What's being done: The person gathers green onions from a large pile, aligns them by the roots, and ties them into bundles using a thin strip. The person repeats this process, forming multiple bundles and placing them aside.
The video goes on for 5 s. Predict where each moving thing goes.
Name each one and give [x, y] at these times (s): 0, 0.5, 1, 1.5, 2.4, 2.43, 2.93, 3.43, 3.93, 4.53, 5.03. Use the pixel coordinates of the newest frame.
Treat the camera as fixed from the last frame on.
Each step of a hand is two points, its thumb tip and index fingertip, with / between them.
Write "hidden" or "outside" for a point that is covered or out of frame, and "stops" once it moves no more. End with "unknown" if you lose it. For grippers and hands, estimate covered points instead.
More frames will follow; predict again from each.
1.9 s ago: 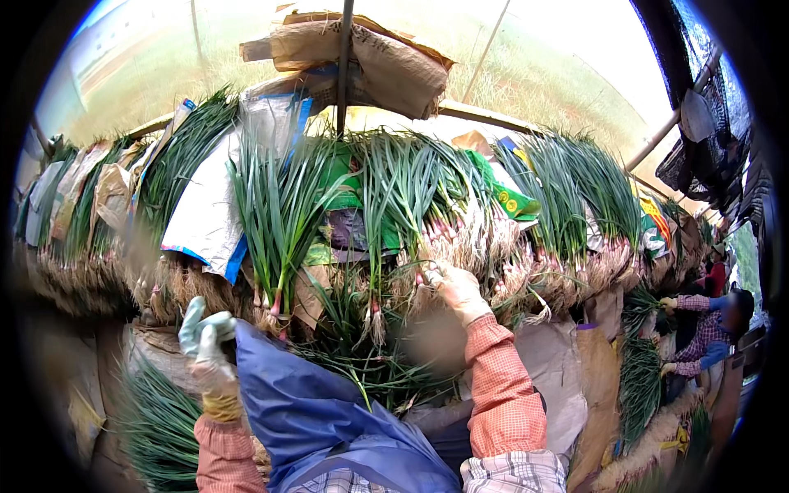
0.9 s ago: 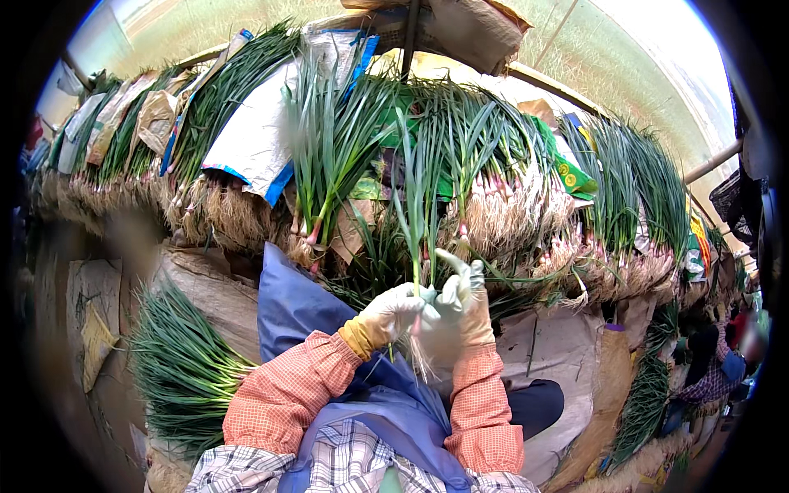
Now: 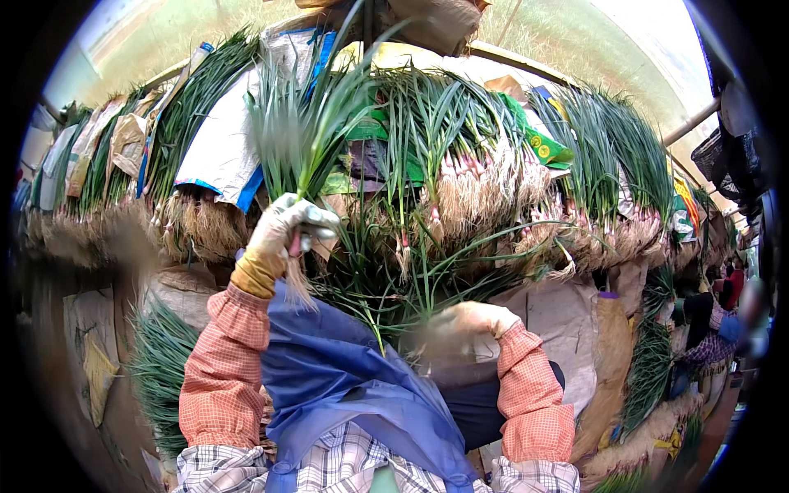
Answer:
bunch of green onions: [398, 191] [393, 188] [395, 212] [365, 218] [362, 217] [367, 216] [382, 230] [386, 243] [382, 250] [404, 260] [372, 133]
a few green onions with pink stems: [308, 173] [277, 176] stops
left hand: [306, 202]/[315, 207] [396, 230]/[409, 221] [417, 270]/[421, 256] [378, 252]/[386, 265] [368, 247]/[371, 228] [374, 247]/[378, 228] [397, 272]/[388, 252] [386, 292]/[392, 260] [379, 278]/[397, 259] [402, 294]/[410, 275] [389, 169]/[403, 150]
right hand: [437, 323]/[428, 315] [400, 266]/[396, 268] [437, 242]/[423, 237] [485, 230]/[481, 212] [435, 233]/[435, 213] [423, 237]/[428, 217] [407, 273]/[404, 267] [388, 289]/[379, 274] [455, 319]/[454, 301] [462, 254]/[458, 249] [433, 329]/[425, 318]

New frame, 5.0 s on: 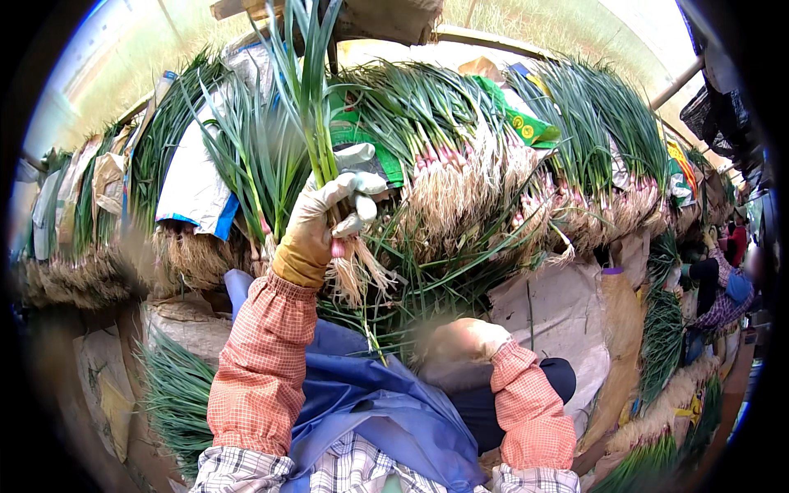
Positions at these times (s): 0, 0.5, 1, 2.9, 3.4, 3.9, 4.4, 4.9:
bunch of green onions: [320, 148] [332, 175] [361, 206] [373, 170] [348, 209] [354, 219] [349, 231] [350, 240]
left hand: [350, 181]/[365, 157] [368, 206]/[373, 197] [390, 253]/[391, 244] [407, 210]/[396, 200] [381, 258]/[373, 248] [382, 277]/[378, 270] [372, 288]/[367, 287] [369, 292]/[376, 284]
right hand: [429, 333]/[420, 323] [415, 195]/[419, 187] [388, 215]/[381, 218] [401, 243]/[407, 229] [376, 296]/[382, 278] [391, 239]/[381, 236] [423, 217]/[397, 211] [396, 246]/[380, 241]

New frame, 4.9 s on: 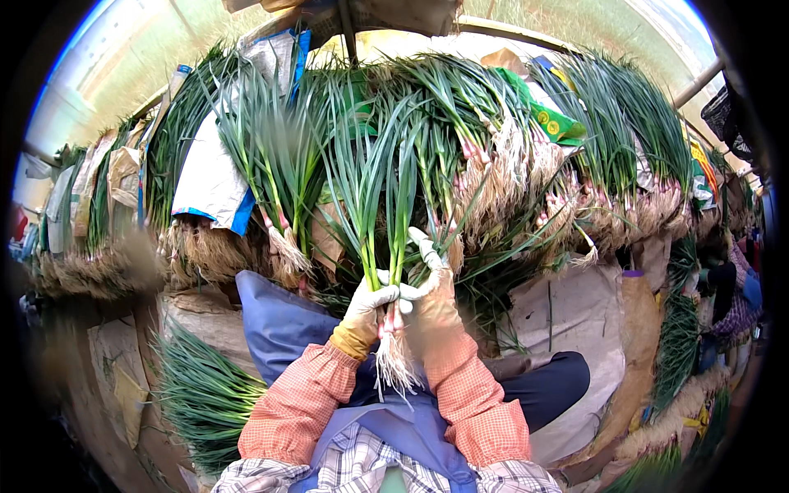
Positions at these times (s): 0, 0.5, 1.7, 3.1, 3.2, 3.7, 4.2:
bunch of green onions: [380, 234] [338, 226] [399, 221] [378, 229] [376, 231] [375, 233] [365, 243]
handful of loose onion leaves: hidden hidden hidden [420, 272] [455, 248] [392, 269] [478, 258]
left hand: [397, 289]/[404, 281] [369, 271]/[376, 273] [417, 280]/[407, 263] [404, 283]/[409, 270] [405, 285]/[409, 270] [391, 283]/[405, 290] [396, 295]/[397, 297]
right hand: [427, 243]/[410, 237] [405, 293]/[391, 280] [421, 238]/[416, 238] [416, 303]/[412, 293] [434, 273]/[429, 264] [386, 264]/[383, 249] [458, 272]/[453, 265]

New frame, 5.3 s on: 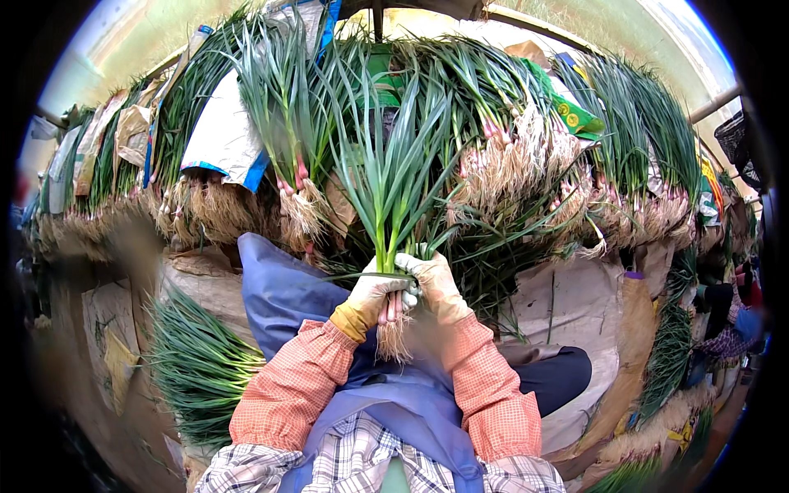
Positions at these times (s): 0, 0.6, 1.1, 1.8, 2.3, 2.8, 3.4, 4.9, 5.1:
bunch of green onions: [387, 216] [394, 213] [316, 187] [406, 159] [402, 149] [395, 192] [357, 181] stops
handful of loose onion leaves: [413, 271] [403, 282] [471, 319] hidden hidden hidden hidden hidden hidden
left hand: [408, 279]/[411, 269] [408, 271]/[406, 257] [354, 254]/[368, 209] [425, 193]/[428, 185] [422, 185]/[427, 181] [407, 248]/[414, 241] [393, 223]/[394, 203] [393, 226]/[405, 220] [392, 223]/[398, 204]
right hand: [403, 258]/[404, 258] [398, 263]/[395, 248] [466, 304]/[472, 291] [434, 231]/[428, 234] [460, 226]/[449, 233] [425, 223]/[418, 220] [498, 186]/[487, 176] [440, 200]/[446, 195] [438, 234]/[439, 224]

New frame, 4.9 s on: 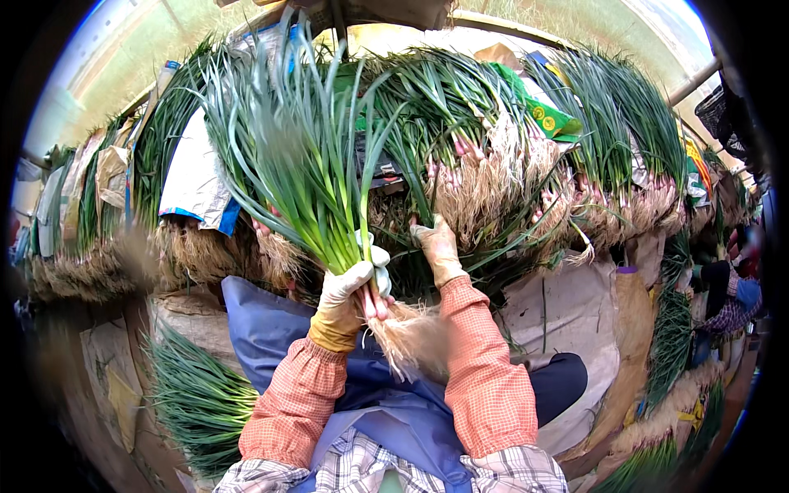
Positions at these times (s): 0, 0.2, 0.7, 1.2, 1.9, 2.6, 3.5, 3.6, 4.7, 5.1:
bunch of green onions: [327, 222] [325, 216] [354, 223] [344, 223] [343, 217] [328, 175] [358, 209] [355, 211] [350, 185] [340, 193]
left hand: [362, 265]/[374, 256] [364, 258]/[369, 235] [386, 286]/[390, 263] [393, 286]/[395, 266] [383, 280]/[386, 260] [377, 211]/[384, 197] [388, 258]/[392, 247] [389, 262]/[394, 249] [391, 232]/[395, 211] [374, 237]/[379, 215]
right hand: [414, 223]/[419, 218] [414, 261]/[414, 250] [407, 239]/[397, 237] [418, 244]/[407, 244] [419, 248]/[412, 244] [444, 187]/[443, 179] [392, 220]/[393, 222] [385, 219]/[386, 224] [429, 210]/[433, 206] [481, 209]/[461, 208]

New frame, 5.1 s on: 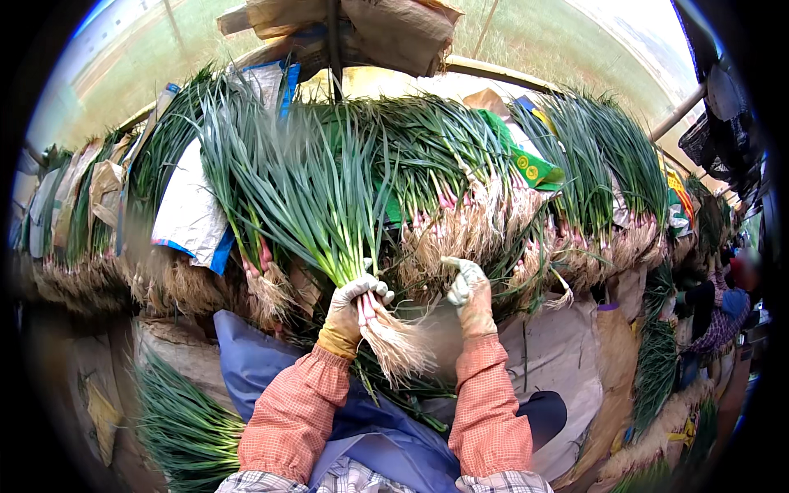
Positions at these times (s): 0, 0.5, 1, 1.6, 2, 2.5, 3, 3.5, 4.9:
bunch of green onions: [333, 240] [339, 255] [337, 238] [341, 240] [340, 248] [323, 232] [341, 233] [342, 245] [328, 266]
left hand: [363, 286]/[369, 264] [374, 299]/[374, 281] [361, 298]/[372, 290] [376, 288]/[388, 284] [364, 301]/[378, 295] [364, 289]/[368, 280] [382, 285]/[398, 276] [379, 298]/[392, 291] [351, 313]/[365, 302]
right hand: [467, 260]/[448, 259] [436, 261]/[423, 254] [483, 173]/[486, 162] [381, 249]/[381, 249] [391, 258]/[380, 253] [496, 186]/[473, 179] [409, 302]/[405, 292] [430, 251]/[418, 242] [499, 311]/[493, 309]

